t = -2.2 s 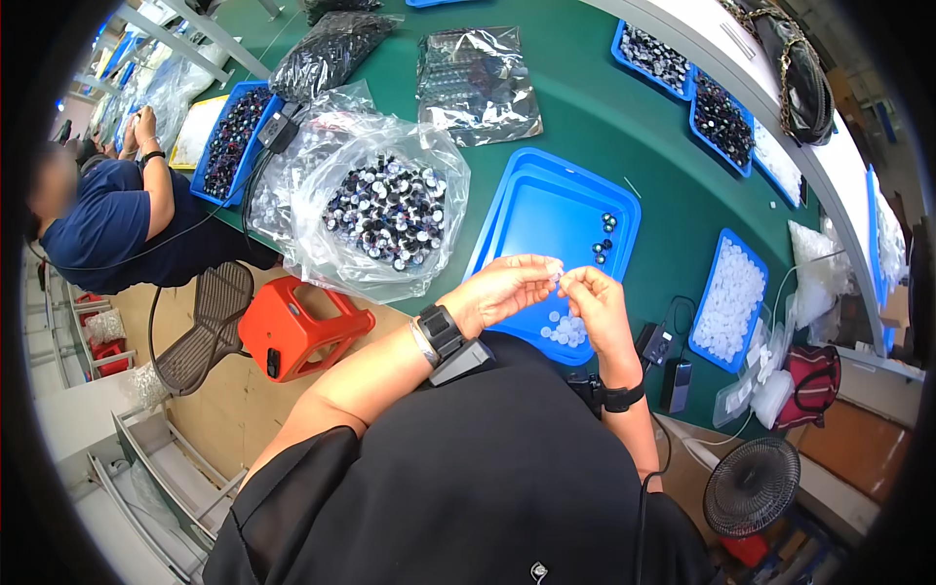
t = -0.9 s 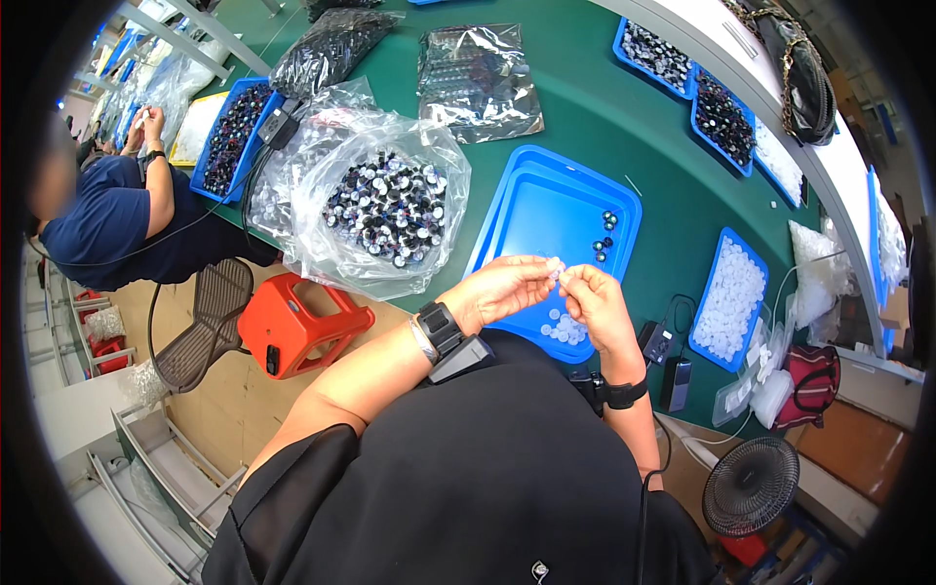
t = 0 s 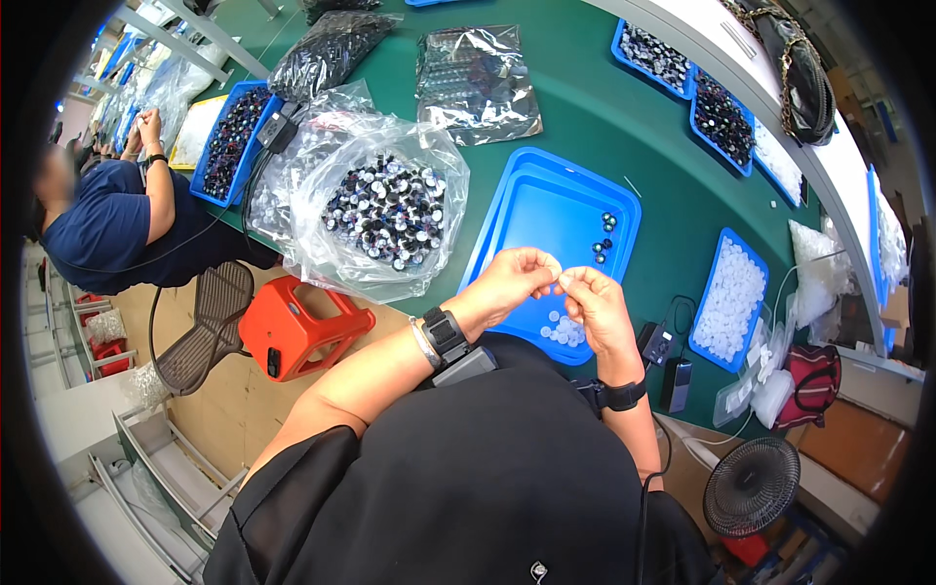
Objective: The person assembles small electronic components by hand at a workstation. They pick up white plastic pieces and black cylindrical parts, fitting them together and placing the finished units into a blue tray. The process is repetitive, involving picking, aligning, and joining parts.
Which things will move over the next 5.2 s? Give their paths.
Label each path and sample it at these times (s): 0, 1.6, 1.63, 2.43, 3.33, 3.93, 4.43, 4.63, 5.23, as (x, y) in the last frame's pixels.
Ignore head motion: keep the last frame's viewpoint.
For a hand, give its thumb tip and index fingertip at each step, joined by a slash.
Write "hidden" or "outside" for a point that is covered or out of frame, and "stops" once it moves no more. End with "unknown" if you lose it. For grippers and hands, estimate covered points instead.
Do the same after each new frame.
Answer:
black cylindrical part with wire leads: (598, 247) (598, 247) (598, 247) (598, 247) (598, 247) (598, 247) (598, 247) (588, 255) (557, 277)
left hand: (556, 270)/(560, 271) (557, 277)/(555, 265) (557, 278)/(555, 263) (566, 281)/(564, 283) (561, 277)/(561, 286) (545, 259)/(558, 281) (397, 208)/(422, 217) (462, 234)/(470, 238) (550, 330)/(552, 323)
right hand: (566, 277)/(561, 283) (563, 276)/(563, 268) (563, 276)/(563, 268) (577, 266)/(580, 267) (571, 272)/(574, 275) (545, 282)/(553, 269) (583, 266)/(584, 256) (604, 255)/(597, 241) (580, 274)/(577, 260)

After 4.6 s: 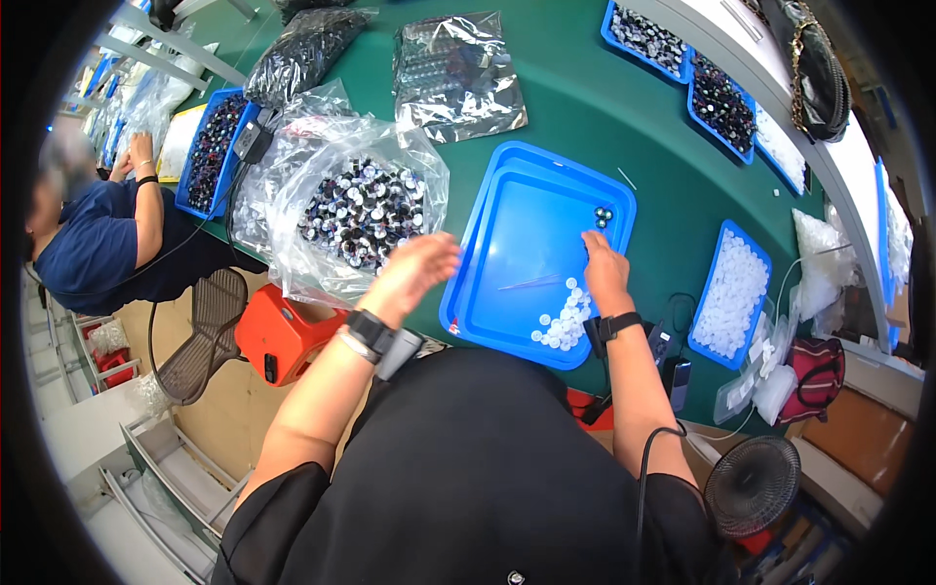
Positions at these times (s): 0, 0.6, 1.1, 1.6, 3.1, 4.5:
white plastic disc: hidden hidden hidden (489, 256) (509, 274) (506, 278)
black cylindrical part with wire leads: (577, 258) (544, 282) (536, 284) (523, 288) (539, 317) (529, 318)
left hand: (441, 240)/(451, 243) (541, 332)/(544, 324) (496, 284)/(498, 281) (475, 250)/(493, 246) (499, 265)/(512, 254) (499, 274)/(510, 264)
right hand: (596, 252)/(588, 238) (572, 273)/(567, 258) (548, 283)/(560, 283) (534, 262)/(536, 263) (531, 292)/(536, 299) (522, 292)/(533, 288)

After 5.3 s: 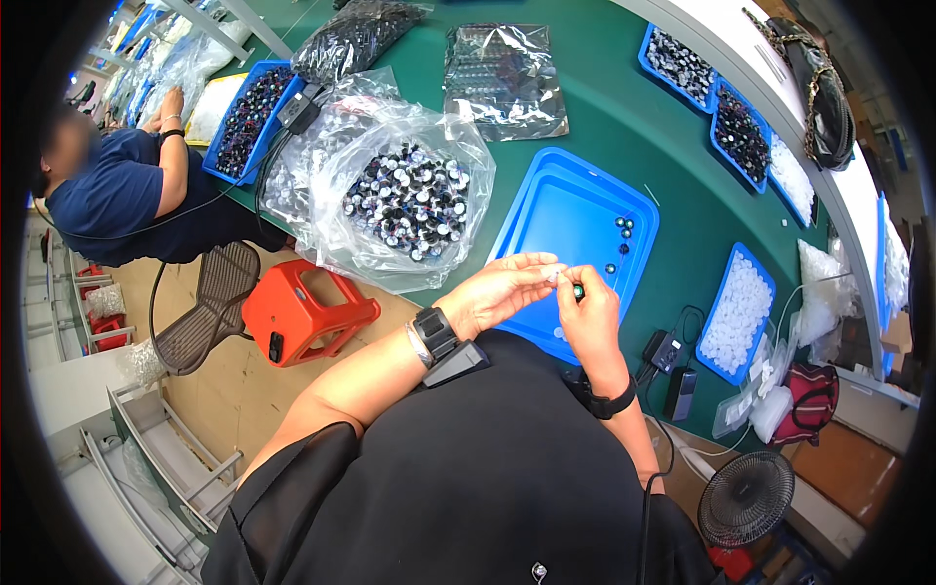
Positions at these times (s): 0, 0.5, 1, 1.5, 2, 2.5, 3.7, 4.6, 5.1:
white plastic disc: (551, 272) (554, 272) (555, 276) (561, 276) (564, 281) (574, 271) (554, 264) hidden hidden
black cylindrical part with wire leads: (578, 291) (576, 284) (570, 282) (563, 280) (556, 278) (562, 273) (552, 273) hidden hidden
black cylindrical part with wire leads: (611, 269) (611, 269) (611, 269) (611, 269) (611, 269) (611, 269) (611, 269) (603, 293) (599, 302)
left hand: (548, 266)/(555, 261) (554, 273)/(554, 255) (557, 286)/(547, 219) (560, 281)/(564, 276) (559, 285)/(563, 286) (563, 283)/(564, 275) (541, 264)/(560, 277) (538, 269)/(540, 268) (582, 297)/(596, 284)
right hand: (565, 279)/(568, 281) (562, 278)/(563, 277) (556, 277)/(560, 273) (576, 264)/(580, 268) (574, 270)/(577, 272) (580, 263)/(574, 268) (544, 284)/(552, 270) (604, 272)/(608, 266) (616, 297)/(614, 298)

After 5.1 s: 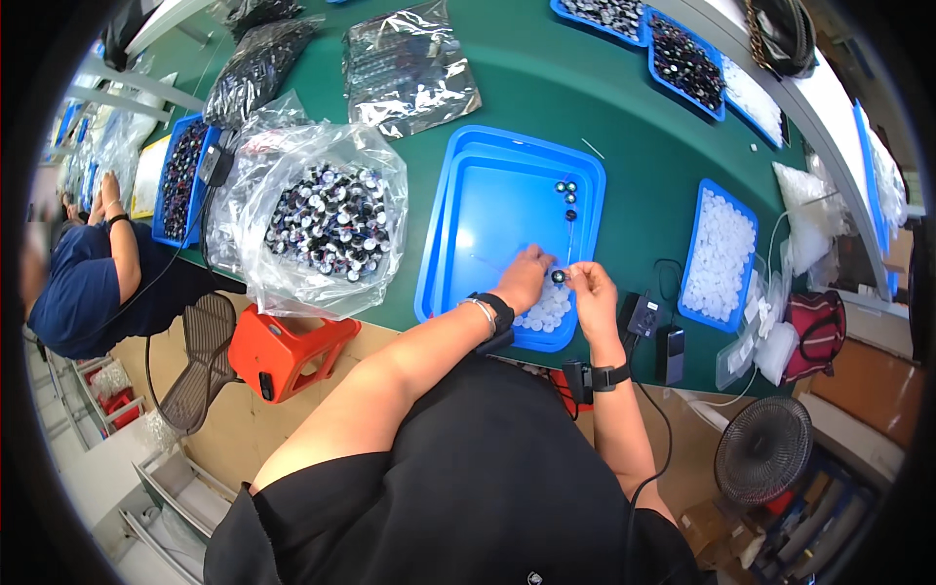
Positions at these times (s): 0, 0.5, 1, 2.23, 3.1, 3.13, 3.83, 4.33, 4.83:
white plastic disc: hidden (522, 271) (494, 261) (486, 258) (468, 252) (467, 251) (469, 252) (474, 252) (478, 255)
black cylindrical part with wire leads: (559, 276) (551, 277) (506, 263) (490, 275) hidden hidden (534, 269) (530, 274) (528, 275)
left hand: (539, 275)/(551, 258) (523, 258)/(531, 264) (491, 257)/(498, 266) (484, 256)/(487, 257) (458, 242)/(473, 241) (458, 241)/(473, 241) (456, 244)/(469, 244) (464, 244)/(476, 242) (468, 249)/(474, 240)
right hand: (572, 269)/(571, 270) (559, 269)/(562, 249) (503, 241)/(519, 210) (493, 267)/(489, 264) (502, 261)/(499, 262) (503, 261)/(499, 261) (508, 260)/(511, 261) (503, 268)/(506, 269) (502, 267)/(505, 270)

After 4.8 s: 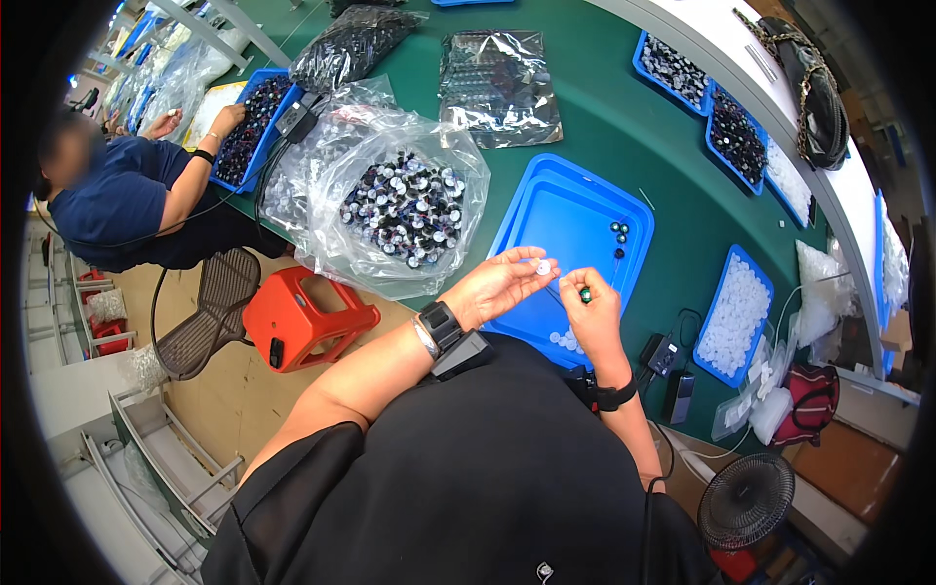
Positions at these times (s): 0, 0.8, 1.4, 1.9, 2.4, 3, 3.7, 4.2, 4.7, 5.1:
left hand: (537, 260)/(542, 255) (539, 264)/(542, 255) (541, 267)/(545, 260) (542, 264)/(546, 256) (546, 270)/(551, 257) (546, 271)/(548, 260) (545, 272)/(547, 263) (542, 273)/(547, 264) (553, 279)/(555, 280) (544, 264)/(551, 268)

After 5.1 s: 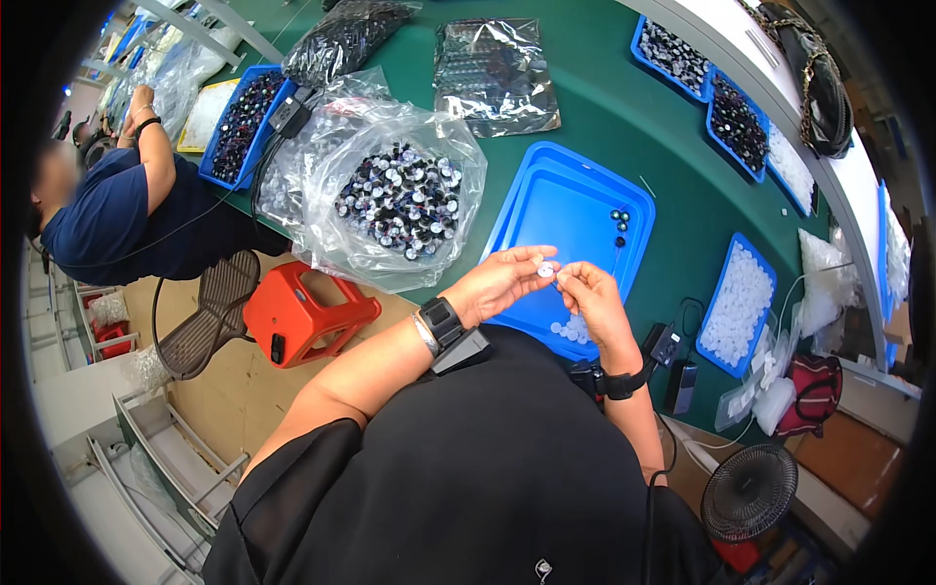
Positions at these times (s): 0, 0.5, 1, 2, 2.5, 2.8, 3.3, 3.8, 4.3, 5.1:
white plastic disc: (546, 269) (547, 270) (547, 270) (548, 270) (559, 268) (564, 267) (566, 267) (568, 266) (567, 262) (561, 268)
black cylindrical part with wire leads: hidden hidden (575, 282) (563, 280) (558, 278) (557, 274) stops
left hand: (542, 254)/(550, 258) (541, 256)/(548, 261) (540, 258)/(546, 260) (555, 279)/(548, 240) (553, 272)/(558, 273) (555, 267)/(562, 272) (558, 272)/(557, 272) (561, 278)/(558, 273) (560, 275)/(559, 270) (553, 278)/(554, 276)
right hand: (560, 274)/(559, 280) (559, 276)/(556, 280) (558, 275)/(557, 279) (551, 269)/(553, 265) (567, 260)/(570, 262) (571, 259)/(574, 262) (573, 258)/(572, 261) (569, 259)/(566, 272) (569, 257)/(570, 270) (564, 266)/(564, 271)

